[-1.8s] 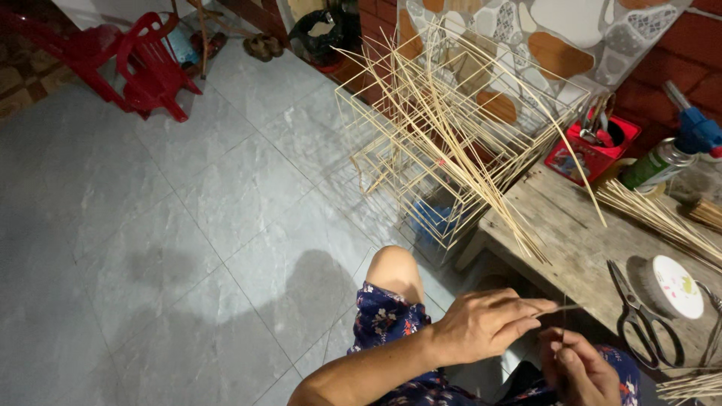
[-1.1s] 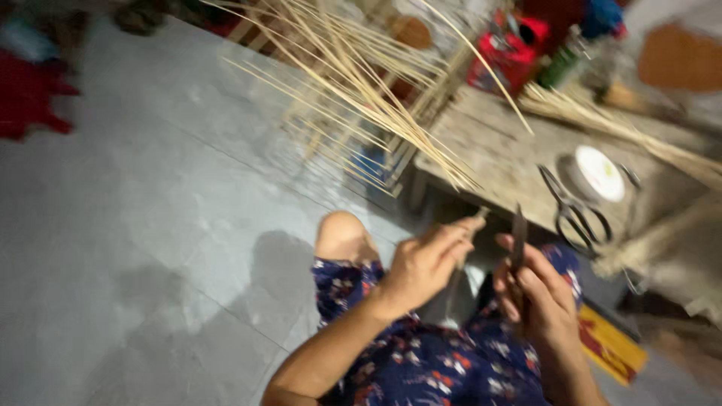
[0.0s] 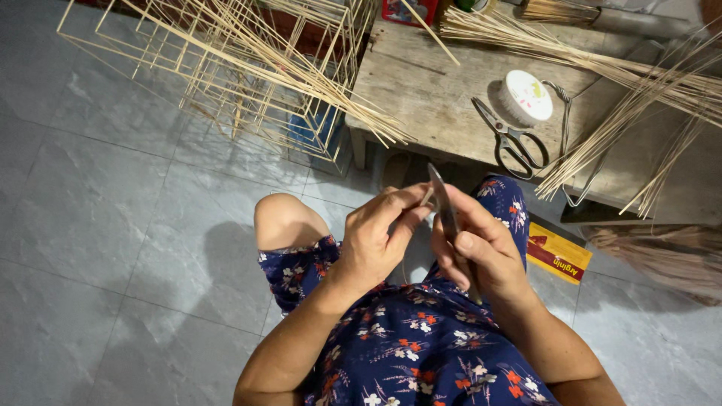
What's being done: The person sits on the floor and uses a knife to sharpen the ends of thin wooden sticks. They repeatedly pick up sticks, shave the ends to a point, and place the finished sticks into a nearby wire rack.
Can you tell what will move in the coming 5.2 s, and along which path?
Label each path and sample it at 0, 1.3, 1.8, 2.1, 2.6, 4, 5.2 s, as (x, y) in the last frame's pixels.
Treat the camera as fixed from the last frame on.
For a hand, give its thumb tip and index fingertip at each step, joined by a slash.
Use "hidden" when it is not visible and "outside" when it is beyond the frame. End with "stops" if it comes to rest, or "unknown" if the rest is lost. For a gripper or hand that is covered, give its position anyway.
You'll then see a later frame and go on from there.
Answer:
small knife: (450, 226) (445, 228) (443, 224) (443, 224) (441, 221) (419, 212) (409, 222)
thin split bamboo stick: (415, 226) (412, 244) (405, 255) (403, 255) (402, 254) (382, 198) (372, 169)
left hand: (423, 209)/(423, 190) (422, 207)/(424, 185) (414, 206)/(423, 180) (414, 206)/(422, 179) (407, 202)/(418, 180) (398, 179)/(395, 172) (388, 172)/(378, 142)
right hand: (464, 235)/(439, 186) (456, 234)/(434, 187) (455, 234)/(435, 188) (455, 229)/(436, 186) (452, 226)/(433, 184) (407, 211)/(398, 189) (412, 210)/(398, 200)

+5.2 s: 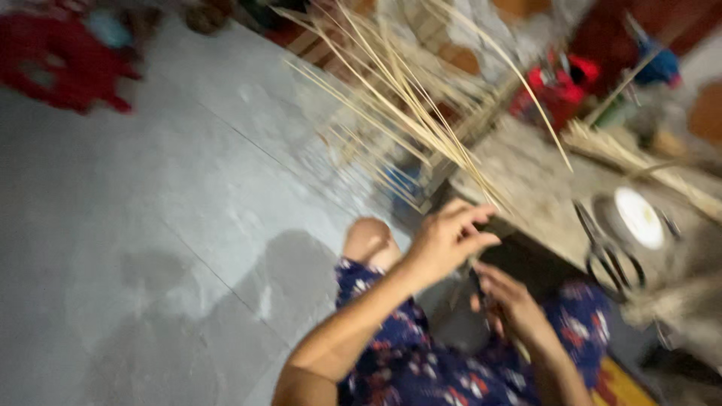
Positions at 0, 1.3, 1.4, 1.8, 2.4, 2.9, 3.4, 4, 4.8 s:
small knife: (481, 293) (477, 310) (474, 311) (489, 344) (557, 313) (501, 299) (555, 172) (557, 81) (484, 135)
thin split bamboo stick: (479, 231) (492, 193) (485, 184) (440, 163) (414, 166) (401, 169) (496, 52) (402, 103) (402, 103)
left hand: (494, 239)/(494, 211) (500, 193)/(508, 193) (491, 182)/(499, 182) (450, 157)/(459, 153) (429, 175)/(431, 159) (422, 190)/(424, 173) (483, 26)/(471, 11) (398, 159)/(400, 147) (406, 211)/(410, 202)
right hand: (489, 283)/(477, 268) (481, 305)/(467, 290) (479, 309)/(466, 294) (481, 326)/(471, 317) (526, 321)/(512, 315) (489, 308)/(483, 299) (536, 188)/(526, 187) (549, 89)/(552, 91) (472, 141)/(482, 145)

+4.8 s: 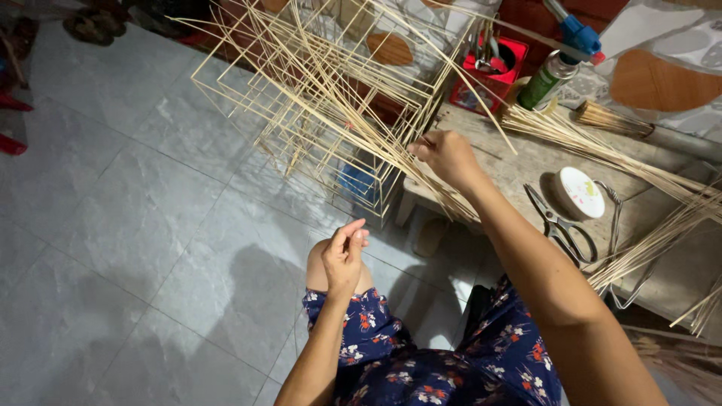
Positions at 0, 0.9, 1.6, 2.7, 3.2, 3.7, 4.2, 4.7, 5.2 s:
small knife: (422, 140) (476, 129) (426, 174) (474, 95) (599, 138) (663, 267) hidden hidden hidden
thin curved bamboo stick: (451, 63) (451, 63) (451, 63) (454, 67) (567, 109) (582, 191) (649, 224) (642, 224) (637, 208)
right hand: (411, 148)/(423, 150) (464, 140)/(458, 141) (410, 184)/(427, 164) (462, 100)/(466, 102) (583, 158)/(576, 161) (651, 272)/(656, 275) (700, 284)/(711, 293) (689, 270)/(697, 279) (586, 196)/(578, 194)

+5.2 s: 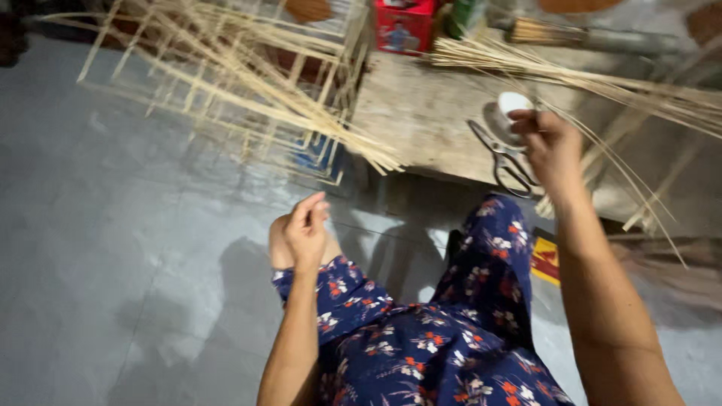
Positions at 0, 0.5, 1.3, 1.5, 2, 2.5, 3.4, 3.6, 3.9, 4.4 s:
small knife: hidden (339, 108) (313, 116) (297, 120) (305, 102) (447, 143) (481, 221) (470, 223) (515, 242) (475, 331)
thin bamboo stick: hidden hidden (260, 103) (261, 103) (276, 85) (406, 125) (452, 212) (442, 242) (435, 260) (446, 226)
left hand: (318, 206)/(319, 196) (321, 204)/(322, 196) (324, 202)/(326, 193) (324, 204)/(326, 191) (326, 202)/(328, 192) (325, 200)/(326, 190) (453, 328)/(484, 332) (462, 351)/(484, 358) (467, 379)/(481, 375) (434, 314)/(434, 304)
right hand: (524, 130)/(515, 129) (331, 125)/(344, 103) (326, 123)/(327, 109) (305, 133)/(315, 120) (320, 118)/(323, 113) (419, 160)/(420, 159) (452, 234)/(451, 237) (471, 237)/(448, 237) (523, 248)/(486, 226) (493, 345)/(457, 285)

